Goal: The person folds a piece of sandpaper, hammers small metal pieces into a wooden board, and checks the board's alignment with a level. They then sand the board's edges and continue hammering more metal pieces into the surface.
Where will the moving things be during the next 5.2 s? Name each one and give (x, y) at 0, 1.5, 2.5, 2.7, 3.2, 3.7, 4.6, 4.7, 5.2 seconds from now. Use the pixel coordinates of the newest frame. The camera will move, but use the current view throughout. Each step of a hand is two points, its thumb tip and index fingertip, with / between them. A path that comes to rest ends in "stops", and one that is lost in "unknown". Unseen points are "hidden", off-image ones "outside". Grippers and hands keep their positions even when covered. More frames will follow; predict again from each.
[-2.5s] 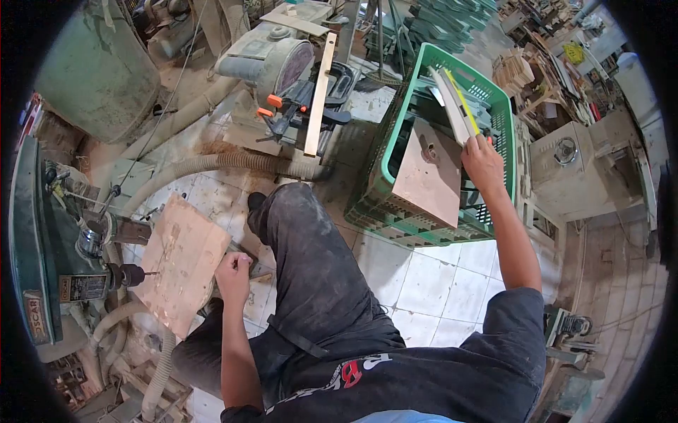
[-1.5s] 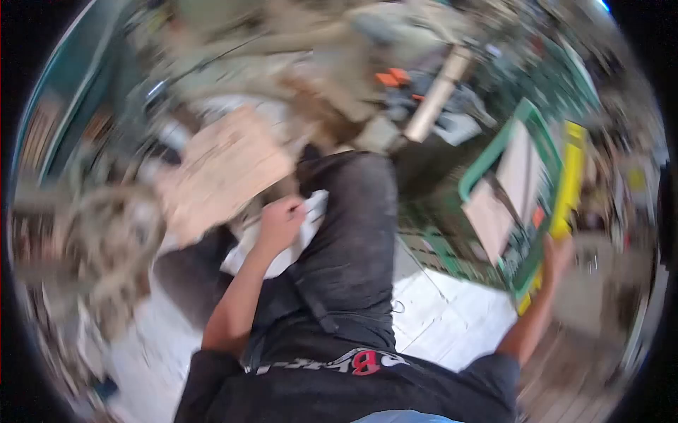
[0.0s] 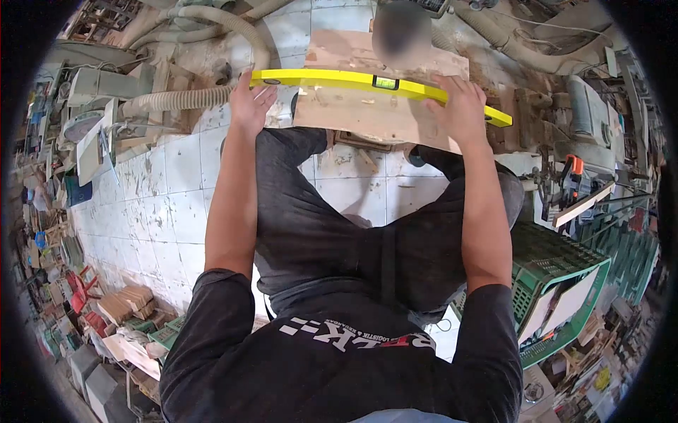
yellow spirit level: (386, 84) (400, 85) (373, 80) (373, 79) (376, 79) (427, 109) (548, 368) (543, 365) (547, 349)
left hand: (247, 71)/(252, 72) (286, 152)/(289, 153) (278, 149)/(294, 155) (278, 150)/(294, 156) (283, 145)/(298, 151) (334, 206)/(331, 197) (405, 206)/(409, 194) (408, 207)/(412, 193) (404, 207)/(405, 193)
right hand: (428, 104)/(434, 78) (452, 66)/(445, 53) (463, 62)/(461, 53) (463, 62)/(461, 55) (460, 63)/(456, 50) (469, 78)/(462, 54) (539, 363)/(539, 371) (535, 360)/(532, 368) (553, 321)/(548, 332)

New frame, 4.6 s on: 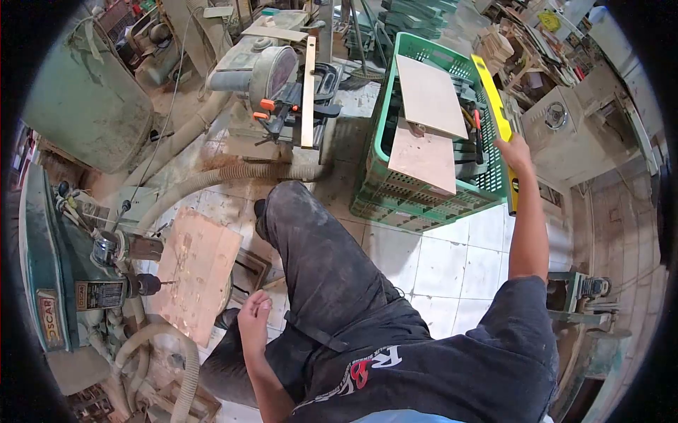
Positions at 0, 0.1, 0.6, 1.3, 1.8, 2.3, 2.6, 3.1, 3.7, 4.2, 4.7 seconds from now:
yellow spirit level: (503, 127) (500, 133) (477, 135) stops
plain thin plywood board: (431, 97) (431, 97) (428, 95) (331, 138) (207, 347) (224, 337) (236, 323) (260, 326) (294, 292) (283, 302) (237, 351)
left hand: (265, 303)/(262, 293) (267, 301)/(263, 290) (265, 305)/(261, 295) (228, 317)/(230, 302) (210, 376)/(191, 372) (210, 370)/(192, 365) (204, 354)/(203, 349) (203, 368)/(202, 367) (204, 375)/(208, 378) (205, 375)/(207, 378) (210, 383)/(212, 383)
right hand: (497, 139)/(511, 135) (493, 144)/(507, 143) (451, 119)/(468, 121) (400, 83)/(394, 82) (238, 296)/(219, 295) (239, 262)/(230, 249) (247, 268)/(238, 263) (267, 301)/(262, 290) (289, 285)/(281, 274) (285, 289)/(279, 290) (241, 323)/(233, 326)

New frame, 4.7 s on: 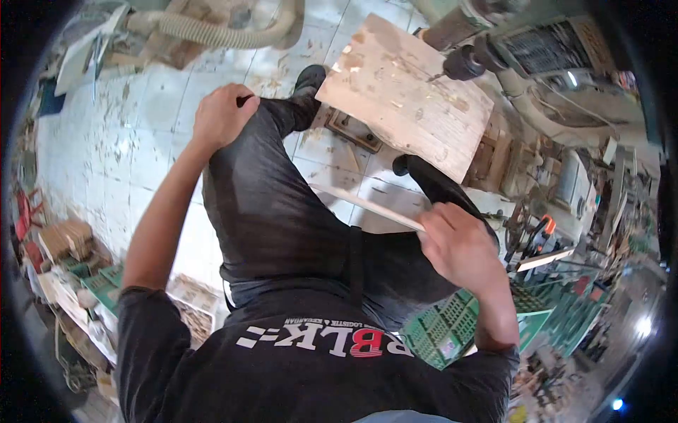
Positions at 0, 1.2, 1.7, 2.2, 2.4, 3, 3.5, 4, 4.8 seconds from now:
plain thin plywood board: (371, 208) (418, 101) (415, 102) (413, 104) (412, 104) (410, 101) stops
left hand: (254, 97)/(248, 95) (364, 115)/(370, 73) (361, 113)/(367, 72) (359, 112)/(365, 72) (359, 110)/(364, 70) (340, 66)/(343, 68) (336, 59)/(340, 64) (330, 35)/(334, 47) (439, 5)/(438, 23)
right hand: (425, 237)/(422, 224) (431, 154)/(447, 136) (429, 154)/(443, 137) (438, 160)/(447, 144) (438, 160)/(448, 143) (469, 150)/(462, 145) (459, 151)/(456, 147) (470, 157)/(462, 151) (504, 239)/(509, 242)

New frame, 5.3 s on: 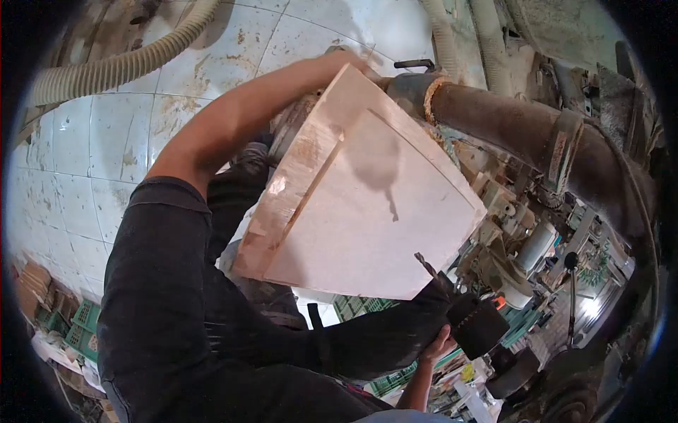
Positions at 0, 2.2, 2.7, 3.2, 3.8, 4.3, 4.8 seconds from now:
plain thin plywood board: (371, 215) (371, 215) (371, 215) (371, 215) (381, 205) (375, 194) (373, 187)

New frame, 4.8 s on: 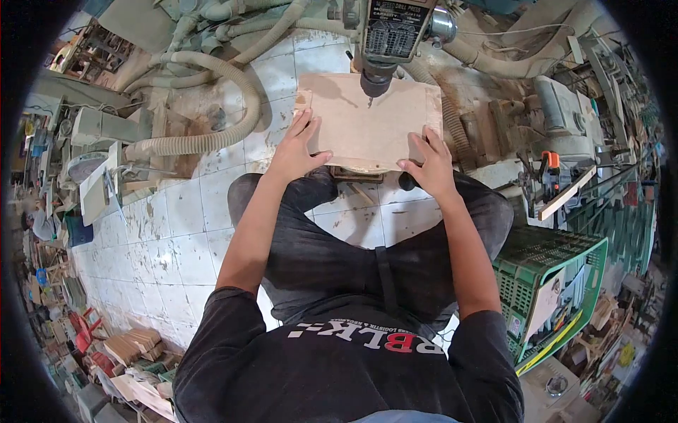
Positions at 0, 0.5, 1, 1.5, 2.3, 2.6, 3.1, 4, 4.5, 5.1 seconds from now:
small blue-gray strip of nails: hidden hidden hidden hidden hidden hidden hidden (601, 195) (441, 234) (415, 227)
left hand: (327, 155)/(317, 118) (278, 154)/(268, 131) (255, 177)/(232, 173) (248, 170)/(236, 168) (244, 169)/(242, 169) (241, 172)/(241, 173) (254, 165)/(252, 169) (279, 166)/(271, 157) (444, 226)/(444, 232) (414, 225)/(411, 224)
right hand: (403, 164)/(413, 136) (449, 172)/(458, 163) (573, 296)/(572, 294) (560, 318)/(560, 322) (579, 265)/(579, 267) (570, 194)/(573, 189) (567, 190)/(569, 187) (606, 198)/(602, 200) (453, 231)/(455, 230) (418, 227)/(417, 228)

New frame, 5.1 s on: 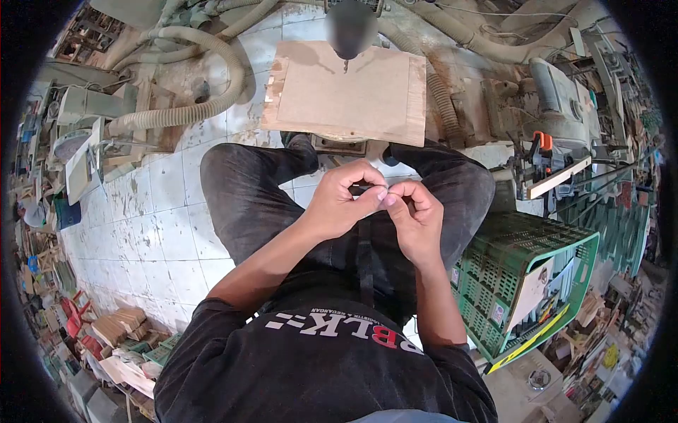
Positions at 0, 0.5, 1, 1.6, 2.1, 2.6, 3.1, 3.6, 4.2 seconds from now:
small blue-gray strip of nails: (385, 196) (383, 148) (381, 115) stops
hammer with orange and black handle: (546, 320) (546, 320) (546, 320) (546, 320) (548, 320) (556, 320) (614, 248) (429, 73) (423, 74)
left hand: (382, 193)/(380, 191) (383, 197)/(382, 197) (391, 120)/(392, 110) (451, 194)/(448, 194) (450, 209)/(443, 208) (388, 142)/(386, 145) (400, 61)/(397, 60) stops
right hand: (387, 194)/(386, 196) (393, 200)/(389, 203) (423, 175)/(425, 174) (466, 213)/(462, 214) (537, 318)/(535, 319) (543, 325)/(544, 327) (575, 268)/(583, 259) (432, 117)/(443, 93) (427, 116)/(435, 91)

